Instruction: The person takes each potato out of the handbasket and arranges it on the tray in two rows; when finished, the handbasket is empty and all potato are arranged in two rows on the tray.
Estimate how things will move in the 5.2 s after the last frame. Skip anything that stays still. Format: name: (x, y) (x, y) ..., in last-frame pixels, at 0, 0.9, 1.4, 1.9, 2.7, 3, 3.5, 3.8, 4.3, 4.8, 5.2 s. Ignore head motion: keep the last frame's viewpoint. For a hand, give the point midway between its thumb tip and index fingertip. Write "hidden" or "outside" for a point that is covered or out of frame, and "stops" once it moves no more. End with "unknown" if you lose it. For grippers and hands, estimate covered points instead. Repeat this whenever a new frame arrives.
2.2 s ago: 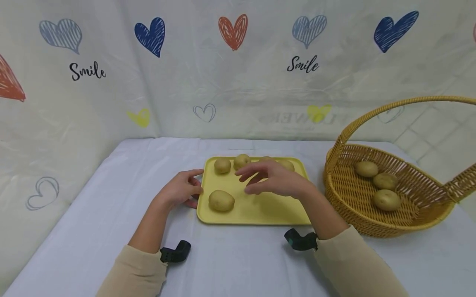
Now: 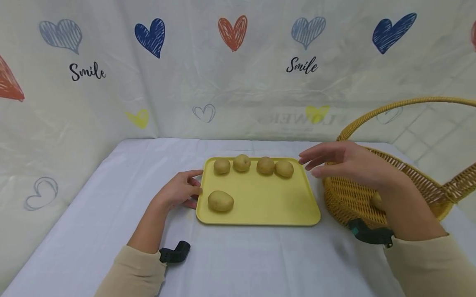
large pale potato: (378, 202) (378, 202) (378, 202) (378, 202) (378, 202) (384, 200) (383, 199) (381, 199) (377, 192) (373, 181) (364, 175)
right hand: (312, 166) (351, 164) (365, 163) (381, 175) (390, 197) (388, 198) (387, 197) (384, 198) (381, 188) (378, 177) (370, 173)

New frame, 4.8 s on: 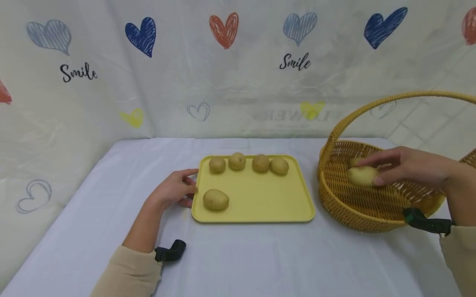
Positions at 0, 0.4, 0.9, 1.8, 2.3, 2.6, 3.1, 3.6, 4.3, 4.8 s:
large pale potato: (363, 177) (355, 171) (339, 168) (308, 170) (287, 172) (275, 176) (255, 185) (246, 194) (244, 201) (244, 201)
right hand: (371, 172) (363, 169) (348, 164) (319, 167) (296, 170) (282, 175) (263, 184) (252, 194) (249, 200) (250, 199)

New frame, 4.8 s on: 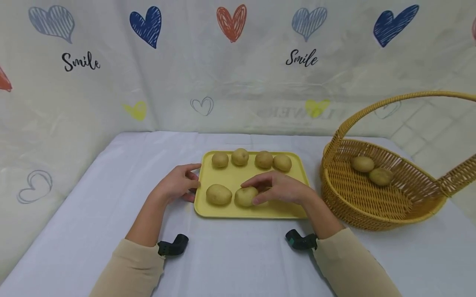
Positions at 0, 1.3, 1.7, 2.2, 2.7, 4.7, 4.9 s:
right hand: (253, 196) (293, 165) (317, 157) (343, 153) (364, 144) (388, 169) (387, 172)

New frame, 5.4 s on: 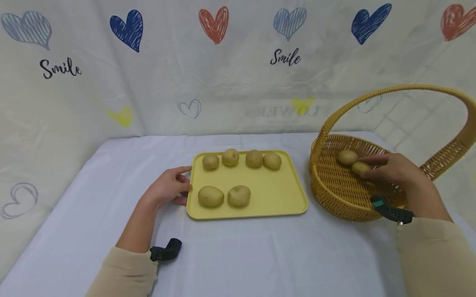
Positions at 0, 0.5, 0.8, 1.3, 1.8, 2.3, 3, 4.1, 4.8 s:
dark blemished potato: (362, 169) (361, 167) (361, 161) (360, 154) (357, 151) (357, 150) (341, 149) (282, 167) (267, 182)
right hand: (369, 167) (369, 165) (369, 159) (367, 153) (366, 149) (366, 148) (346, 147) (288, 168) (271, 183)

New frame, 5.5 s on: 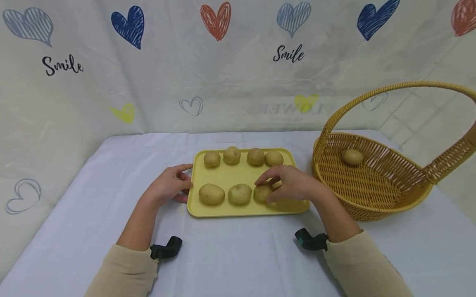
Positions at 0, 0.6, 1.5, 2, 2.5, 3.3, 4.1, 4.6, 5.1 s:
right hand: (268, 194) (270, 193) (296, 160) (317, 147) (335, 142) (355, 137) (365, 146) (362, 153) (357, 157)

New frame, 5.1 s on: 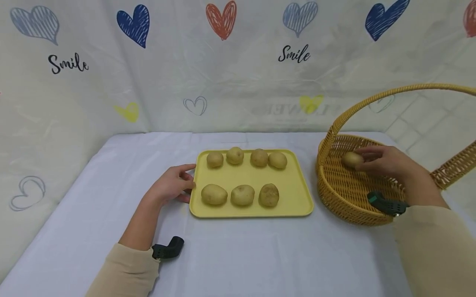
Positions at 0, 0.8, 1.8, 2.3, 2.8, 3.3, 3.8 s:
small oval potato: (353, 160) (347, 158) (343, 157) (344, 148) (351, 139) (354, 135) (355, 135)
right hand: (363, 159) (357, 156) (353, 156) (353, 148) (360, 138) (363, 133) (364, 133)

